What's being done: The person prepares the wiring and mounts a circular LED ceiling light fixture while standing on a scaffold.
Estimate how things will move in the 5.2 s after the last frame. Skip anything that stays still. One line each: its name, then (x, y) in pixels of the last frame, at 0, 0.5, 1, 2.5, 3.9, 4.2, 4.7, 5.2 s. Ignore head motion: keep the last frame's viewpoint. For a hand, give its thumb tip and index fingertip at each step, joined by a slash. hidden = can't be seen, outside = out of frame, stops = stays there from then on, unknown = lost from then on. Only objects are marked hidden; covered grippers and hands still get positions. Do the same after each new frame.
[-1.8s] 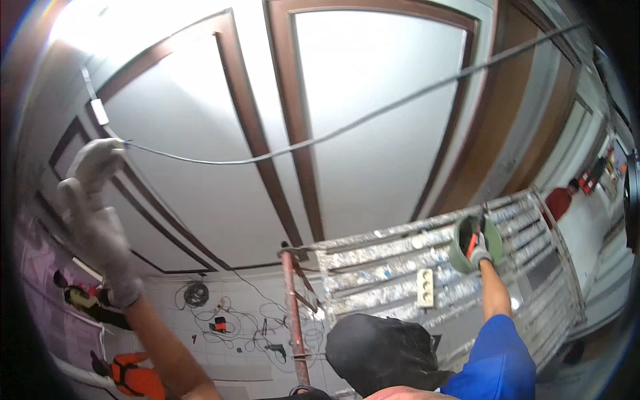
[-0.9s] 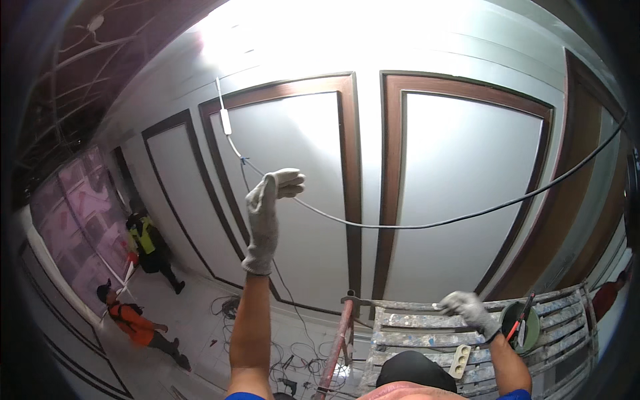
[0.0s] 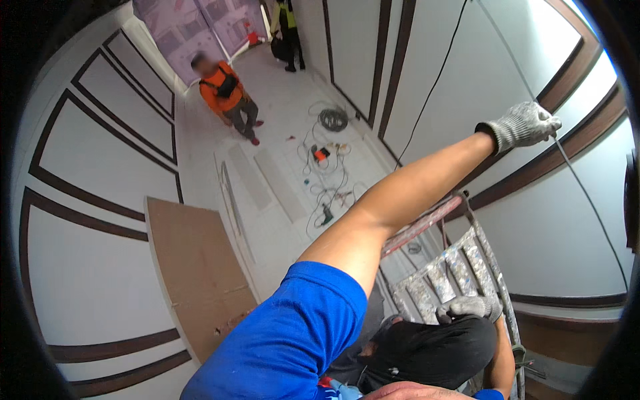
left hand: (554, 120)/(545, 137) (481, 94)/(476, 100) (360, 146)/(353, 145) (349, 152)/(335, 146) (321, 140)/(313, 148) (315, 138)/(307, 147) (314, 134)/(306, 142) (272, 123)/(261, 120)
right hand: (449, 304)/(440, 325) (451, 293)/(454, 303) (404, 261)/(407, 257) (399, 271)/(400, 263) (391, 273)/(392, 267) (389, 272)/(390, 267) (393, 271)/(393, 266) (394, 267)/(395, 261)

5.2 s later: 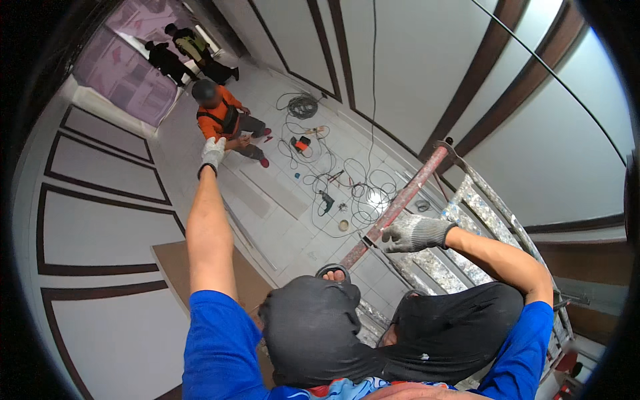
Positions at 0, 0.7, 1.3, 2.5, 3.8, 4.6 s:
left hand: (224, 138)/(214, 139) (231, 166)/(215, 181) (254, 167)/(266, 169) (203, 109)/(219, 103) (178, 217)/(204, 223) (363, 241)/(376, 269)
right hand: (387, 249)/(388, 240) (399, 249)/(401, 242) (377, 222)/(379, 212) (393, 127)/(390, 134) unknown

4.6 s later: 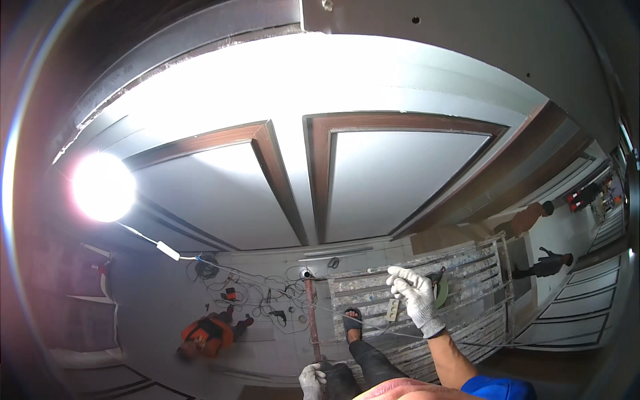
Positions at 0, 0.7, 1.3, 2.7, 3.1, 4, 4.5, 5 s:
thin metal tie wire: (385, 285) (394, 279) (391, 269) (406, 248) (399, 239) (411, 258) (424, 274) (441, 253)
left hand: (306, 365)/(316, 365) (286, 356)/(290, 344) (308, 309)/(325, 313) (399, 251)/(402, 250) (356, 237)/(387, 242) (402, 256)/(407, 253) (419, 278)/(422, 276) (428, 262)/(429, 255)
right hand: (399, 282)/(393, 271) (410, 278)/(405, 271) (416, 267)/(412, 261) (418, 240)/(417, 236) (415, 253)/(407, 239) (423, 258)/(416, 247) (425, 280)/(423, 271) (452, 259)/(452, 256)

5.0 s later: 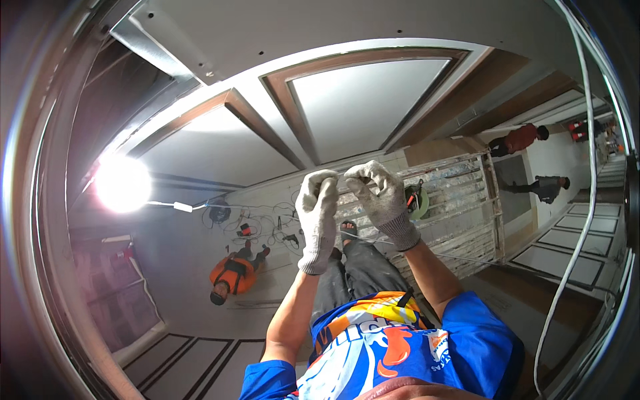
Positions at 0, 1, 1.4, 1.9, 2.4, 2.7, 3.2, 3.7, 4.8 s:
thin metal tie wire: (341, 177) (346, 253) (330, 252) (333, 252) (331, 255) (337, 271) (338, 267) (353, 215) (356, 121)
left hand: (331, 184)/(334, 178) (334, 209)/(337, 210) (323, 229)/(327, 232) (320, 233)/(322, 238) (315, 247)/(318, 249) (313, 257)/(317, 260) (321, 251)/(323, 254) (336, 188)/(338, 189) (346, 117)/(351, 122)
right hand: (348, 181)/(351, 178) (342, 215)/(342, 215) (333, 235)/(331, 238) (370, 217)/(367, 217) (334, 242)/(332, 240) (364, 199)/(363, 200) (378, 216)/(378, 217) (348, 194)/(342, 194) (357, 134)/(361, 125)

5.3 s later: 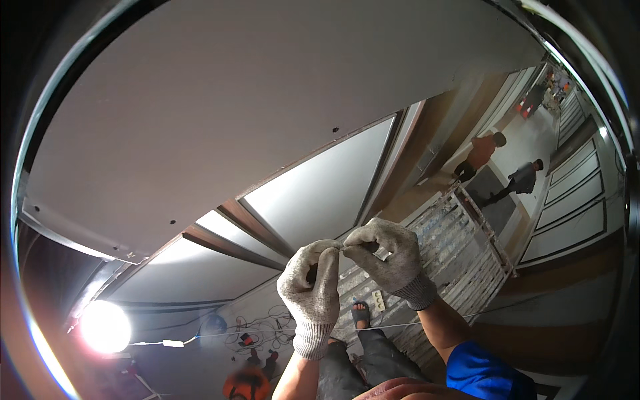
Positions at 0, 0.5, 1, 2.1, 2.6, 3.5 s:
thin metal tie wire: (341, 247) (342, 250) (359, 243) hidden hidden (136, 102)
left hand: (330, 251)/(332, 248) (322, 254)/(321, 239) (346, 257)/(343, 249) (170, 140)/(150, 115) (135, 90)/(126, 83) (77, 195)/(67, 170)
right hand: (345, 250)/(351, 242) (357, 255)/(365, 248) (369, 235)/(375, 231) unknown

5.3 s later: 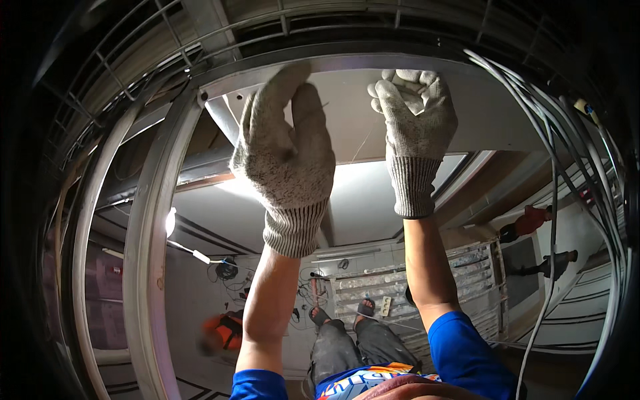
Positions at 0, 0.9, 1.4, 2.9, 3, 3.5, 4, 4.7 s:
thin metal tie wire: (360, 145) (373, 95) (383, 87) (343, 71) (343, 72) (335, 85) (330, 88) (257, 74)
left hand: (308, 84)/(294, 64) (359, 72)/(360, 81) (370, 68)/(368, 79) (293, 45)/(273, 49) (293, 48)/(272, 45) (253, 45)/(245, 48) (260, 95)/(260, 94) (243, 109)/(258, 100)
right hand: (385, 79)/(395, 74) (388, 82)/(400, 77) (388, 90)/(392, 80) (366, 77)/(373, 80) (369, 75)/(373, 79) (347, 108)/(357, 94) (334, 137)/(345, 137) (382, 160)/(362, 158)

